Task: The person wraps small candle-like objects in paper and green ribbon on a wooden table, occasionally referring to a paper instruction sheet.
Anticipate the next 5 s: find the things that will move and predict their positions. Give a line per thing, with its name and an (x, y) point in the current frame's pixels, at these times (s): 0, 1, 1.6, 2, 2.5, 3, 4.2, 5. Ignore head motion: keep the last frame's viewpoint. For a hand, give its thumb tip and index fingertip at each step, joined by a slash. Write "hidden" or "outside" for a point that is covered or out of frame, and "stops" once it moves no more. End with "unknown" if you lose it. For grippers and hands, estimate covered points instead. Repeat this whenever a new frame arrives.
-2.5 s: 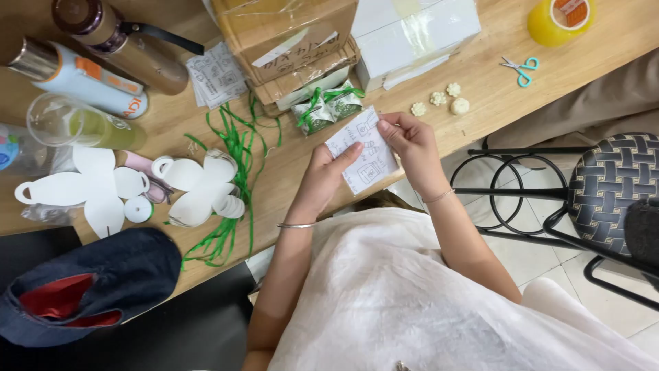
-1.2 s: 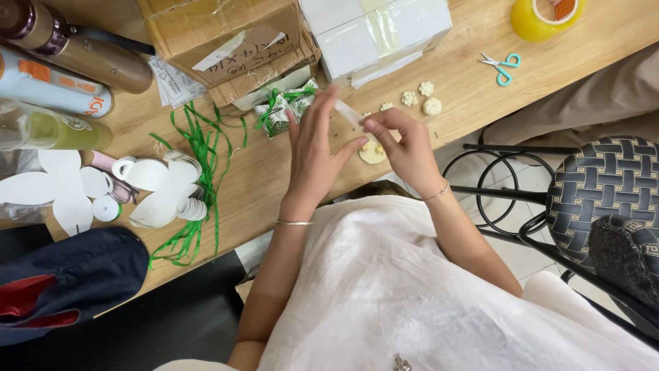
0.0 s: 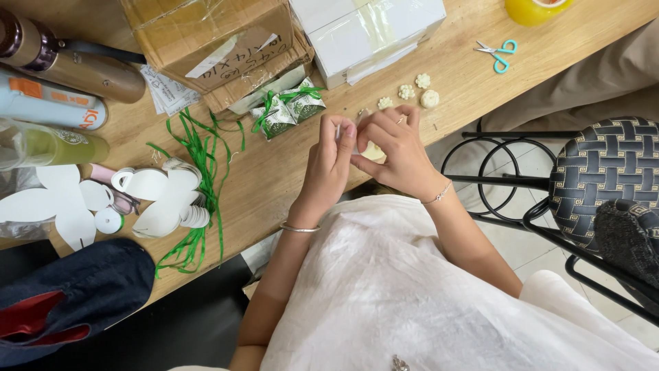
clear plastic bag with printed paper insert: (348, 136) (338, 170) (301, 165) (307, 166) (308, 152) (301, 159) (306, 154) (272, 163)
round cream wax disc with flowers: (373, 150) (373, 150) (363, 140) (365, 141) (339, 125) (320, 149) (309, 151) (239, 177)
left hand: (350, 128)/(349, 129) (345, 200)/(345, 126) (313, 184)/(284, 136) (316, 186)/(288, 138) (317, 178)/(289, 122) (310, 187)/(293, 126) (292, 160)/(296, 144) (284, 170)/(268, 143)
right hand: (352, 159)/(363, 147) (360, 198)/(333, 191) (366, 156)/(375, 120) (361, 157)/(375, 125) (342, 143)/(347, 103) (337, 170)/(323, 122) (336, 133)/(340, 125) (297, 161)/(285, 149)

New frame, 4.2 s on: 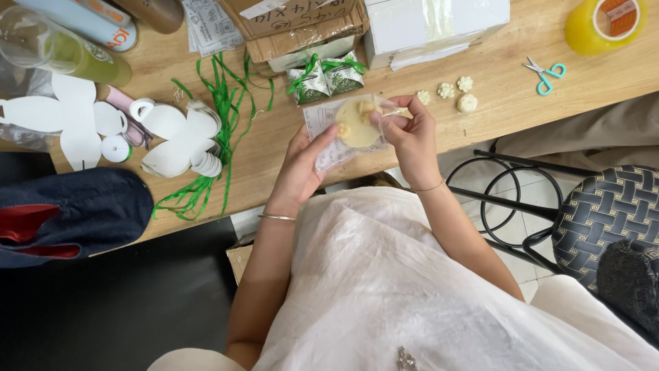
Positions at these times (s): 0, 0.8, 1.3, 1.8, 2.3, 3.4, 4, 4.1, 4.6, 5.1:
clear plastic bag with printed paper insert: (345, 129) (311, 128) (301, 134) (298, 143) (291, 123) (311, 135) (309, 148) (307, 149) (289, 153) (296, 154)
round cream wax disc with flowers: (358, 123) (302, 125) (297, 141) (292, 148) (287, 129) (305, 145) (305, 152) (302, 152) (282, 154) (289, 156)
left hand: (331, 130)/(337, 116) (322, 138)/(310, 107) (256, 127)/(283, 112) (285, 122)/(291, 129) (265, 106)/(271, 122) (312, 155)/(297, 119) (310, 159)/(290, 135) (312, 158)/(291, 138) (291, 160)/(278, 153) (180, 145)/(164, 148)
right hand: (380, 114)/(385, 108) (339, 132)/(328, 117) (324, 129)/(321, 121) (328, 140)/(341, 131) (314, 107)/(315, 88) (337, 114)/(333, 121) (333, 127)/(331, 117) (330, 125)/(320, 119) (296, 142)/(287, 122) (298, 139)/(299, 134)

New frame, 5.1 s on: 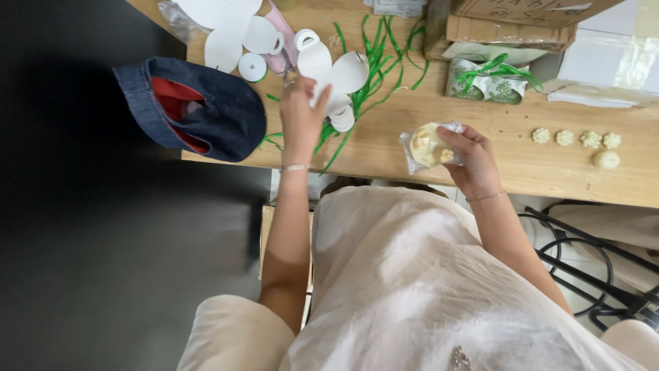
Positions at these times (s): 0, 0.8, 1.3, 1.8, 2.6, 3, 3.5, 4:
clear plastic bag with printed paper insert: (431, 146) (444, 158) (441, 155) (461, 147) (422, 150) (423, 148) (424, 145) (424, 141)
round cream wax disc with flowers: (430, 145) (443, 157) (440, 154) (460, 146) (420, 154) (422, 151) (424, 147) (425, 143)
white and green petal-fold paper gift box: (329, 78) (329, 84) (328, 82) (343, 24) (427, 147) (426, 140) stops
left hand: (331, 89)/(314, 85) (313, 57)/(311, 42) (309, 52)/(306, 50) (284, 12)/(267, 18) (440, 109)/(432, 95) (432, 168)/(438, 133) (423, 167)/(432, 156) (423, 169)/(432, 155)
right hand: (444, 133)/(446, 128) (460, 147)/(462, 143) (458, 142)/(459, 138) (482, 135)/(480, 129) (414, 142)/(413, 131) (419, 137)/(417, 127) (417, 129)/(428, 119) (427, 114)/(429, 102)

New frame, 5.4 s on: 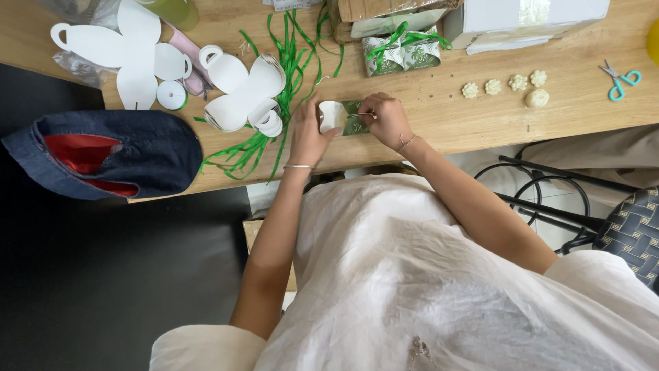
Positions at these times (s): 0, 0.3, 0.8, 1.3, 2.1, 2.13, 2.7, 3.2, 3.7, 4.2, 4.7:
left hand: (332, 126)/(316, 96) (341, 121)/(336, 99) (352, 123)/(350, 108) (350, 115)/(347, 109) (355, 119)/(350, 109) (355, 118)/(350, 109) (354, 116)/(349, 111) (350, 117)/(347, 110) (344, 134)/(328, 113) (349, 115)/(348, 118) (326, 107)/(320, 105)
right hand: (366, 117)/(363, 113) (363, 116)/(360, 112) (363, 114)/(363, 108) (362, 114)/(362, 107) (367, 119)/(366, 107) (369, 116)/(369, 105) (368, 123)/(369, 101) (354, 121)/(356, 110) (349, 116)/(351, 110) (355, 122)/(355, 114) (359, 122)/(356, 113)

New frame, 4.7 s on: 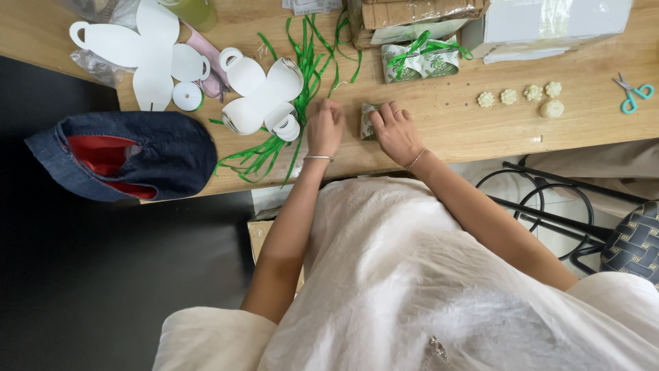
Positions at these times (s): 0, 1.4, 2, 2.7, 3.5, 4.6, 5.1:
white and green petal-fold paper gift box: (371, 122) (391, 101) (391, 101) (404, 105) (403, 107) (421, 96) (423, 103)
green ribbon strand: hidden (411, 122) (402, 144) (397, 143) (399, 140) (439, 92) (435, 91)
left hand: (343, 111)/(337, 108) (375, 154)/(370, 151) (385, 124)/(385, 113) (400, 98)/(398, 102) (397, 100)/(394, 99) (421, 66)/(414, 51) (444, 69)/(440, 62)
right hand: (378, 127)/(375, 118) (465, 72)/(463, 62) (441, 120)/(443, 110) (408, 105)/(405, 108) (406, 115)/(404, 106) (482, 104)/(465, 94) (458, 71)/(446, 75)

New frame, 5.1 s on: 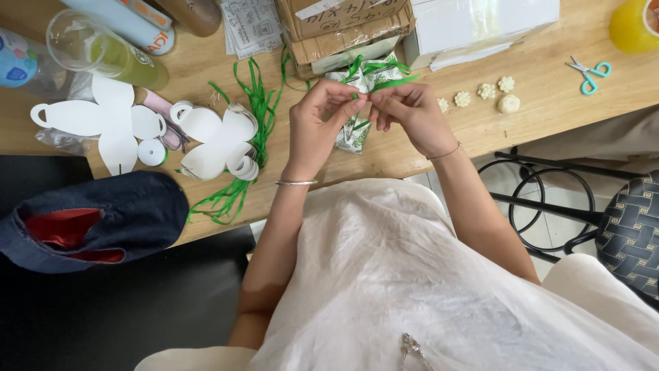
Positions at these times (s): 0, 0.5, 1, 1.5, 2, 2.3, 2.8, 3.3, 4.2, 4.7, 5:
green ribbon strand: (360, 120) (354, 122) (359, 128) (355, 121) (358, 119) (361, 117) (357, 111) (356, 126) (365, 138) stops
left hand: (360, 100)/(355, 94) (364, 97)/(352, 83) (367, 116)/(360, 95) (356, 102)/(349, 102) (357, 105)/(349, 107) (355, 110)/(347, 108) (336, 105)/(334, 96) (269, 128)/(269, 126) (355, 139)/(360, 130) (343, 146)/(336, 148) (344, 140)/(348, 146)
right hand: (379, 97)/(370, 102) (366, 113)/(361, 109) (373, 101)/(367, 106) (363, 112)/(365, 86) (366, 111)/(365, 109) (375, 114)/(370, 99) (396, 93)/(395, 99) (460, 105)/(455, 111) (365, 149)/(367, 136) (383, 142)/(387, 141) (385, 133)/(381, 137)

